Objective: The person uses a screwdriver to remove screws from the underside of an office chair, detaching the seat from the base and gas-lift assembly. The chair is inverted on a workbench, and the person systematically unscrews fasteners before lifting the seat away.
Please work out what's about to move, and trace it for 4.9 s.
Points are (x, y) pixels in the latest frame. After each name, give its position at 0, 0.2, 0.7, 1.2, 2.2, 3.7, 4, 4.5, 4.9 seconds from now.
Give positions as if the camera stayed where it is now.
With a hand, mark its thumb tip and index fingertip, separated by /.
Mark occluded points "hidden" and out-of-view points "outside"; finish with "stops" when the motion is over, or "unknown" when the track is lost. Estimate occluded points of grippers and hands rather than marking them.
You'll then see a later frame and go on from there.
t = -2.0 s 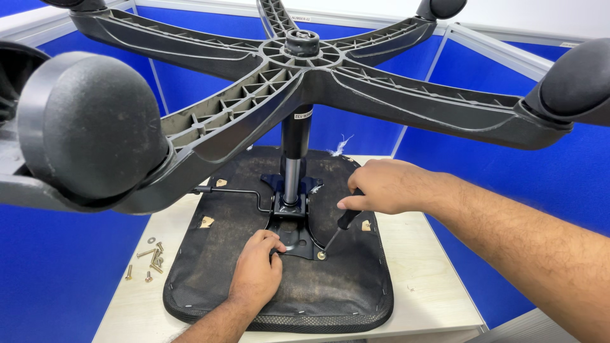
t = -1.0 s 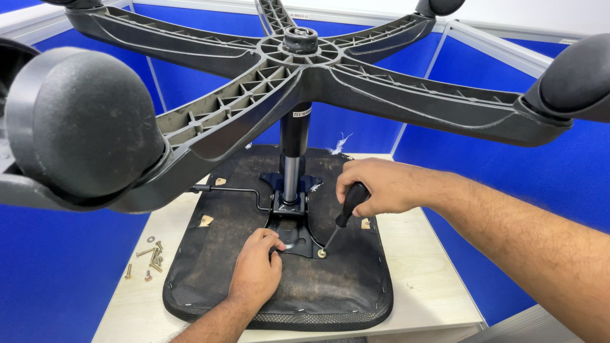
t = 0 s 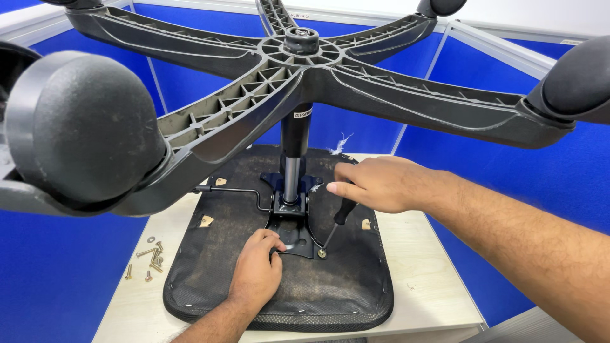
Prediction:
black-handled screwdriver: (340, 217) (340, 217) (340, 217) (341, 223) (337, 221) (332, 246) stops
brass screw: (322, 253) (322, 253) (320, 255) (322, 253) (320, 252) hidden (318, 251) (313, 262) (303, 258)
left hand: (275, 256)/(281, 252) (275, 255)/(281, 252) (275, 255)/(280, 251) (275, 255)/(281, 252) (275, 255)/(281, 251) (320, 252)/(317, 248) (315, 244)/(314, 248) (308, 260)/(307, 270) (292, 255)/(299, 258)
right hand: (334, 187)/(350, 188) (337, 199)/(354, 198) (336, 196)/(339, 193) (360, 229)/(341, 215) (354, 218)/(340, 211) (340, 257)/(347, 243) (332, 255)/(334, 241) (319, 256)/(316, 253) (306, 254)/(302, 256)

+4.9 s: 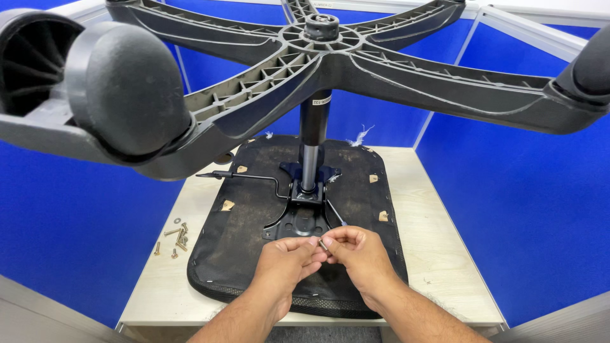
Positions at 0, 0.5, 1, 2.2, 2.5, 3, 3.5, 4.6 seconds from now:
black-handled screwdriver: (342, 222) (342, 222) (342, 222) (351, 231) (357, 233) (280, 230) (166, 259) (105, 303)
brass screw: (322, 245) (273, 237) (174, 238) hidden hidden hidden hidden hidden
black chair seat cushion: (267, 243) (267, 243) (267, 243) (267, 243) (267, 243) (267, 243) (267, 243) (299, 247)
left hand: (312, 241)/(319, 244) (268, 231)/(272, 229) (172, 246)/(167, 241) (238, 227)/(232, 219) (303, 246)/(303, 249) (279, 226)/(283, 240) (174, 265)/(155, 277) (234, 236)/(215, 218)
right hand: (325, 240)/(322, 243) (310, 242)/(305, 241) (315, 269)/(310, 268) (351, 249)/(365, 231) (353, 251)/(360, 257) (297, 266)/(306, 250) (335, 264)/(338, 256) (373, 266)/(398, 266)

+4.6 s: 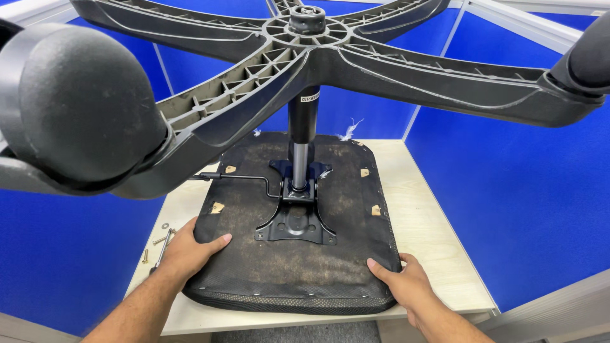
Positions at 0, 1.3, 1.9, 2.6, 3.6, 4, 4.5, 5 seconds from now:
black chair seat cushion: (294, 248) (336, 246) (335, 246) (350, 229) stops
wheeled chair base with gas lift and mounting plate: (304, 93) (352, 106) (353, 102) (344, 100) (335, 70) (295, 99) (285, 113) (284, 117)
left hand: (228, 238)/(208, 221) (271, 267)/(237, 241) (257, 277)/(235, 248) (259, 277)/(234, 250) (262, 271)/(237, 245) (268, 270)/(240, 242) (271, 274)/(236, 227) (258, 248)/(231, 225)
right hand: (370, 261)/(394, 258) (418, 242)/(438, 236) (346, 167)/(369, 140) (316, 147)/(324, 137) (305, 129)/(314, 123) (274, 134)/(283, 126) (266, 133)/(268, 126) (278, 149)/(277, 134)

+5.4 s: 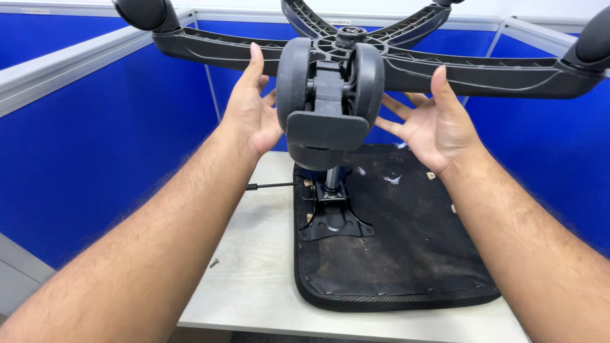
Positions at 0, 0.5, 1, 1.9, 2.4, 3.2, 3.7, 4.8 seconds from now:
wheeled chair base with gas lift and mounting plate: (338, 110) (342, 104) (342, 93) (314, 62) (320, 50) (316, 29) (332, 70) (319, 68)
left hand: (253, 48)/(270, 77) (286, 32)/(320, 42) (316, 32)/(342, 40) outside/(296, 0) outside outside outside/(323, 8) (324, 51)/(293, 23)
right hand: (441, 65)/(398, 63) (426, 50)/(398, 49) (391, 46)/(381, 49) (349, 21)/(351, 15) (358, 13)/(361, 13) outside (380, 20)/(362, 24) (370, 23)/(341, 19)

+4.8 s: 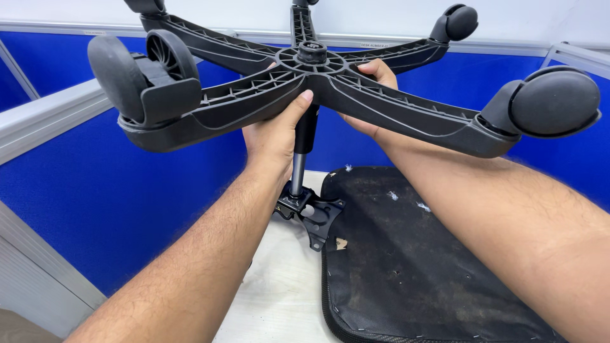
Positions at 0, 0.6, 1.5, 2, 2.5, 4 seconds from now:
left hand: (309, 99)/(281, 70) (306, 92)/(290, 82) (308, 94)/(263, 67) (310, 94)/(266, 76) (310, 96)/(288, 92) (283, 240)/(258, 208)
right hand: (364, 66)/(334, 62) (354, 65)/(329, 63) (355, 93)/(332, 96) (341, 221)/(342, 239) (356, 260)/(352, 263) (364, 300)/(369, 268)

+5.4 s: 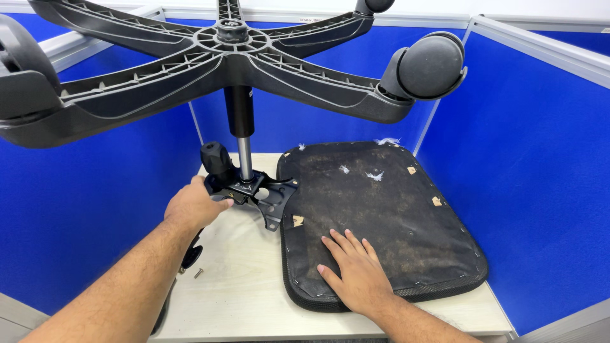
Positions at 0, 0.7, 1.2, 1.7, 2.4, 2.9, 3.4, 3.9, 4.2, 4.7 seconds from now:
wheeled chair base with gas lift and mounting plate: (239, 96) (238, 92) (241, 94) (234, 94) (245, 88) (252, 96) (251, 94) (239, 97) (235, 98) (228, 99)
left hand: (229, 204)/(203, 181) (251, 166)/(236, 148) (258, 161)/(237, 136) (252, 137)/(232, 122) (252, 106)/(230, 78) (256, 115)/(238, 91) (280, 99)/(249, 77) (265, 91)/(244, 75) (256, 96)/(236, 82) (260, 106)/(225, 82)

